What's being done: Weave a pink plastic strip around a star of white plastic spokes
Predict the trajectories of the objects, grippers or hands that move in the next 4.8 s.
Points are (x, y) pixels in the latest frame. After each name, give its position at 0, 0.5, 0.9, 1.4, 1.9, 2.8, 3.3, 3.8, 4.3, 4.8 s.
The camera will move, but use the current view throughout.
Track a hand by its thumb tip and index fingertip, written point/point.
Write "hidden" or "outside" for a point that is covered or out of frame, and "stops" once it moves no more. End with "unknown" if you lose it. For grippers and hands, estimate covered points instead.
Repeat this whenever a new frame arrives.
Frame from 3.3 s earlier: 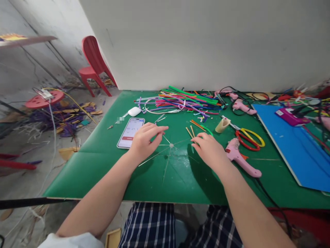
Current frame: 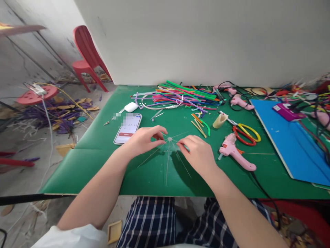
star of white plastic spokes: (170, 139) (172, 138) (162, 127) (153, 117) (172, 139) (178, 149) (179, 147) (178, 148) (177, 147) (176, 150)
left hand: (165, 142)/(166, 135) (167, 140)/(171, 138) (159, 130)/(159, 127) (152, 119)/(153, 119) (173, 139)/(172, 138) (177, 152)/(178, 149) (177, 154)/(177, 146) (175, 154)/(179, 148) (173, 152)/(177, 147) (174, 153)/(177, 150)
right hand: (180, 143)/(179, 145) (183, 142)/(181, 143) (233, 128)/(229, 122) (215, 124)/(211, 123) (177, 144)/(176, 137) (181, 151)/(179, 148) (181, 149)/(179, 148) (182, 148)/(179, 149) (180, 149)/(178, 149) (179, 150)/(178, 152)

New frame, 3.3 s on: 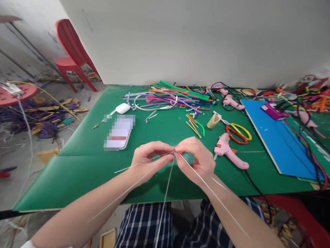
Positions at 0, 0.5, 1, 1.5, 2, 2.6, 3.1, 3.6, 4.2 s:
left hand: (173, 158)/(173, 151) (171, 158)/(175, 153) (169, 157)/(173, 152) (169, 157)/(173, 155) (168, 156)/(173, 154) (167, 153)/(173, 150) stops
right hand: (177, 153)/(175, 153) (178, 152)/(175, 154) (176, 154)/(174, 154) (175, 154)/(174, 157) (174, 154)/(174, 156) (173, 154)/(172, 153) (172, 155)/(170, 155) (172, 156)/(171, 155) (172, 157)/(169, 157)

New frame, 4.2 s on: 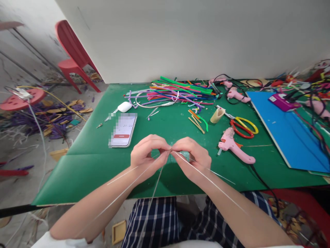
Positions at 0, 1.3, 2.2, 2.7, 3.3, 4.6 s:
star of white plastic spokes: (171, 149) (173, 150) (172, 146) (171, 145) (171, 146) (165, 143)
left hand: (168, 150)/(172, 149) (170, 153)/(174, 152) (169, 149)/(173, 146) (167, 147)/(171, 145) (168, 149)/(173, 144) (163, 146)/(167, 143)
right hand: (173, 153)/(171, 153) (176, 152)/(174, 153) (175, 150)/(173, 149) (172, 149)/(172, 148) (172, 150)/(171, 147) (205, 137)/(199, 134)

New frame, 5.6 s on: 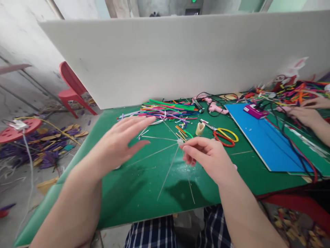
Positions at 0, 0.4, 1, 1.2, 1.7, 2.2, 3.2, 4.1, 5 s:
star of white plastic spokes: (180, 142) (182, 135) (178, 143) (180, 149) (186, 158) (182, 162) (180, 158) (174, 164) (173, 162)
left hand: (147, 140)/(154, 123) (169, 151)/(168, 148) (166, 149)/(171, 147) (168, 156)/(173, 152) (170, 164)/(175, 160) (171, 167)/(177, 165) (162, 163)/(179, 161) (159, 155)/(170, 156) (159, 158)/(166, 164)
right hand: (183, 147)/(181, 150) (184, 140)/(181, 142) (206, 152)/(203, 150) (197, 156)/(195, 149) (194, 159)/(189, 156) (189, 162)/(185, 160) (187, 161)/(183, 160) (187, 169)/(181, 167) (187, 162)/(179, 161)

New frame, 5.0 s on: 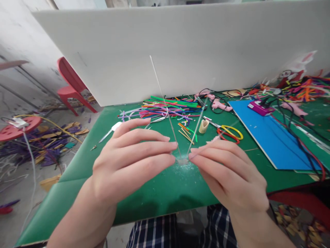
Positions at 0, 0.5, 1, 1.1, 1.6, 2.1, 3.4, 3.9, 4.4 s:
star of white plastic spokes: (183, 161) (182, 152) (180, 152) (179, 153) (180, 152) (179, 153) (165, 148) (165, 158) (166, 158)
left hand: (168, 158)/(174, 164) (167, 155)/(179, 155) (169, 156)/(178, 155) (169, 157)/(178, 157) (170, 156)/(179, 155) (168, 157)/(179, 159) (162, 150)/(164, 144) (153, 152)/(155, 150) (143, 144)/(144, 144)
right hand: (197, 161)/(189, 160) (195, 155)/(188, 155) (194, 156)/(186, 154) (194, 156)/(185, 154) (193, 155)/(184, 154) (191, 154)/(183, 153) (189, 152)/(187, 154) (184, 156)/(184, 161) (183, 160)/(181, 158)

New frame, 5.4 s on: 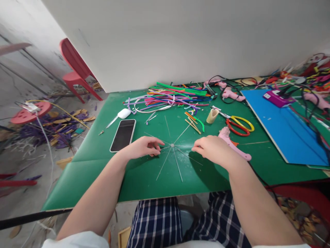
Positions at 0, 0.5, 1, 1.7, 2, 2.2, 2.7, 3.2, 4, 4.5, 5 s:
star of white plastic spokes: (172, 145) (172, 132) (161, 132) (167, 143) (166, 142) (166, 142) (166, 142) (166, 142) (166, 142) (163, 139) (165, 139)
left hand: (160, 152)/(165, 146) (164, 137)/(166, 136) (158, 132)/(160, 130) (166, 142)/(166, 142) (165, 143)/(165, 144) (165, 143)/(165, 145) (166, 143)/(165, 145) (166, 144)/(165, 145) (166, 143)/(166, 144) (163, 140)/(163, 141) (164, 140)/(164, 141)
right hand: (196, 148)/(199, 154) (195, 135)/(193, 138) (178, 150)/(177, 142) (170, 148)/(171, 147) (169, 146)/(170, 147) (169, 146)/(169, 147) (169, 146)/(168, 150) (170, 146)/(168, 151) (168, 147)/(168, 151) (169, 145)/(169, 147) (172, 147)/(170, 145)

